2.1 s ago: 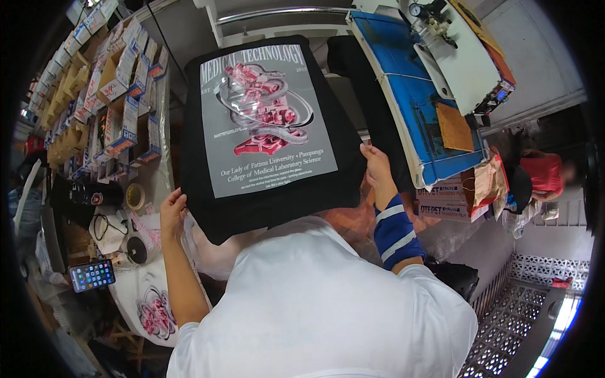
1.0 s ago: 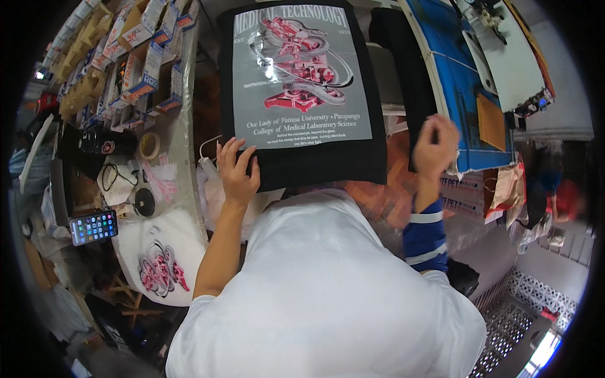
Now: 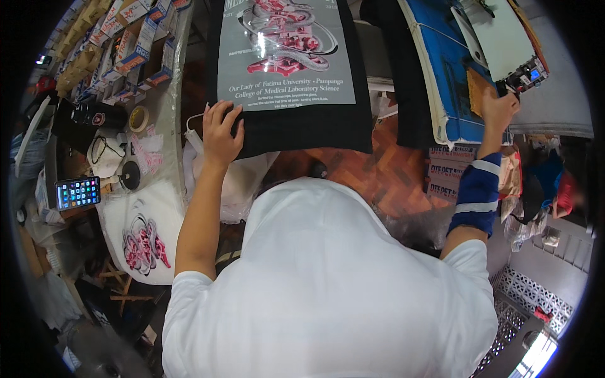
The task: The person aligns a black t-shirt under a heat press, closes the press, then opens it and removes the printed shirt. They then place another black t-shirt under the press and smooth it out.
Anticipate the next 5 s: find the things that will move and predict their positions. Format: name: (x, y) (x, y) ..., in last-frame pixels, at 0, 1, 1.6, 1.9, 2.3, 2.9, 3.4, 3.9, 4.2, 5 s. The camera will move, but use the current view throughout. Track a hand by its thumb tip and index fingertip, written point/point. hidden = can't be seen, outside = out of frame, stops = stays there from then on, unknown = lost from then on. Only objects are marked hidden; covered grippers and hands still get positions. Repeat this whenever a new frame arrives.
left hand: (241, 121)/(241, 106) (241, 120)/(242, 105) (241, 119)/(242, 106) (242, 119)/(242, 105) (242, 121)/(242, 106) (243, 119)/(241, 104) (282, 6)/outside (280, 0)/outside outside (241, 6)/(238, 2)
right hand: (491, 89)/(510, 90) (305, 109)/(307, 105) (306, 106)/(310, 104) (306, 106)/(310, 103) (313, 95)/(317, 95) (333, 93)/(339, 82) (334, 101)/(339, 90) (333, 108)/(339, 95) (333, 108)/(339, 95) (350, 87)/(356, 81)

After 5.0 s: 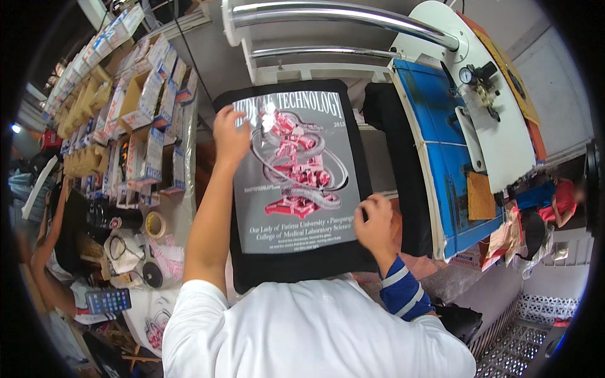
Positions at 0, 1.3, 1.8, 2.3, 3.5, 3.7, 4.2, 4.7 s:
left hand: (247, 124)/(243, 118) (212, 229)/(222, 226) (207, 238)/(209, 229) (211, 212)/(219, 209) (217, 234)/(218, 223) (221, 215)/(222, 209) (214, 119)/(227, 125) (202, 117)/(200, 114)
right hand: (359, 213)/(364, 206) (378, 210)/(373, 208) (386, 207)/(381, 203) (384, 195)/(376, 196) (389, 209)/(384, 208) (384, 201)/(381, 200) (351, 106)/(344, 111) (360, 99)/(358, 99)

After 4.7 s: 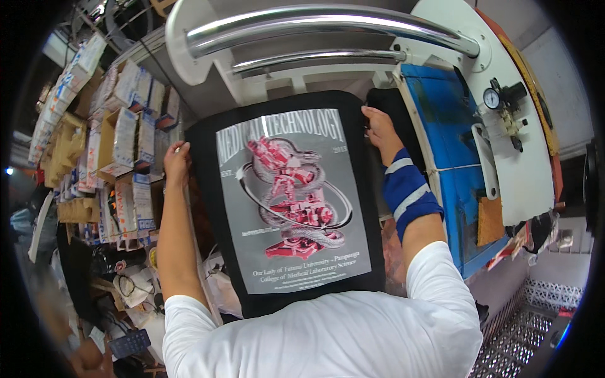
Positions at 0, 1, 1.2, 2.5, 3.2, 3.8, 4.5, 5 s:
left hand: (190, 143)/(188, 138) (185, 147)/(189, 135) (195, 159)/(197, 151) (257, 265)/(253, 261) (251, 195)/(252, 184) (237, 134)/(241, 119) (203, 150)/(213, 155) (202, 148)/(201, 142)
right hand: (364, 109)/(361, 109) (364, 105)/(361, 105) (372, 112)/(375, 108) (346, 252)/(353, 238) (346, 252)/(353, 238) (346, 255)/(353, 240) (508, 217)/(509, 217) (501, 210)/(513, 217)

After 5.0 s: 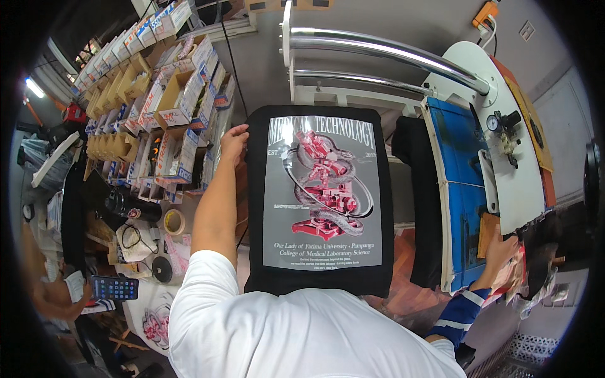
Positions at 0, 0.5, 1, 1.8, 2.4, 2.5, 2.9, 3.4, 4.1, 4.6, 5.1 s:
black t-shirt: (321, 198) (319, 197) (315, 197) (320, 217) stops
black t-shirt: (423, 197) (423, 197) (423, 197) (423, 197) (423, 197) (423, 197) (423, 197) (423, 197) (423, 197) (423, 197) (497, 202)
blue and white heat press head: (487, 184) (483, 189) (483, 189) (483, 189) (483, 186) (476, 183) (431, 197) (347, 199) (322, 191) stops
left hand: (247, 133)/(247, 128) (244, 130)/(243, 125) (239, 134)/(239, 129) (244, 234)/(247, 233) (244, 288)/(245, 289) (249, 302)/(250, 302) (264, 318)/(264, 313) (262, 299)/(262, 300) (269, 316)/(271, 313) (398, 275)/(399, 272) (473, 216)/(476, 212)
right hand: (499, 226)/(511, 234) (394, 157)/(391, 157) (387, 131)/(389, 130) (495, 235)/(498, 243) (495, 222)/(509, 213) (488, 222)/(503, 215) (435, 244)/(461, 229) (343, 265)/(407, 240) (351, 279)/(389, 253) (418, 293)/(418, 285) (531, 248)/(533, 240)

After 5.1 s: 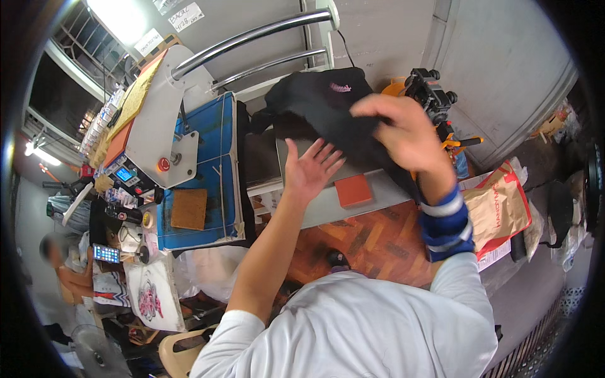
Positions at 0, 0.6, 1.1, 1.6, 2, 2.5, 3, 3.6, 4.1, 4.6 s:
black t-shirt: (336, 113) (392, 279) (326, 293) (343, 264) (344, 204) (329, 135) (337, 150) (336, 150) (339, 141) (342, 148)
left hand: (290, 141)/(321, 138) (350, 325)/(356, 316) (297, 308)/(293, 297) (267, 292)/(262, 286) (219, 212)/(218, 212) (243, 81)/(240, 84) (303, 90)/(298, 82) (266, 100)/(260, 105) (295, 86)/(292, 84) (311, 117)/(298, 104)
right hand: (378, 137)/(358, 122) (366, 285)/(369, 274) (335, 329)/(334, 319) (437, 217)/(432, 211) (453, 152)/(453, 147) (370, 55)/(372, 55) (339, 87)/(340, 78) (366, 72)/(369, 76) (341, 77)/(343, 72) (359, 106)/(364, 90)

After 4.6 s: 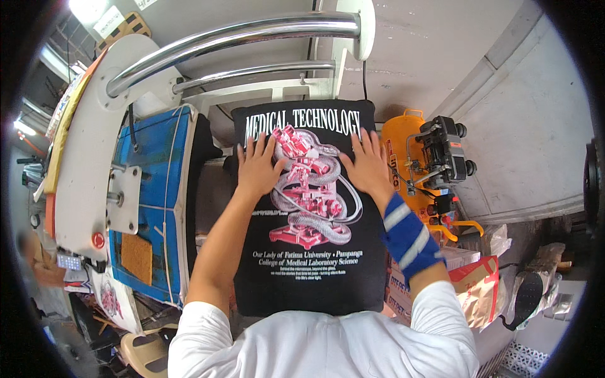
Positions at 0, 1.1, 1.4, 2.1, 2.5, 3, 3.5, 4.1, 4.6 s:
blue and white heat press head: (121, 194) (121, 194) (121, 194) (121, 194) (121, 194) (120, 207) (142, 246) (236, 188) (300, 176)
left hand: (279, 158)/(267, 136) (233, 280)/(230, 274) (229, 318)/(225, 313) (178, 321)/(178, 317) (98, 254)/(92, 246) (112, 244)/(96, 233) (160, 282)/(138, 267) (190, 325)/(189, 325) (179, 298)/(184, 300)
right hand: (345, 156)/(358, 134) (300, 156)/(309, 137) (282, 122)/(296, 107) (292, 295)/(303, 271) (276, 282)/(284, 263) (276, 336)/(276, 330) (265, 324)/(264, 320) (224, 244)/(318, 244) (357, 220)/(424, 220)

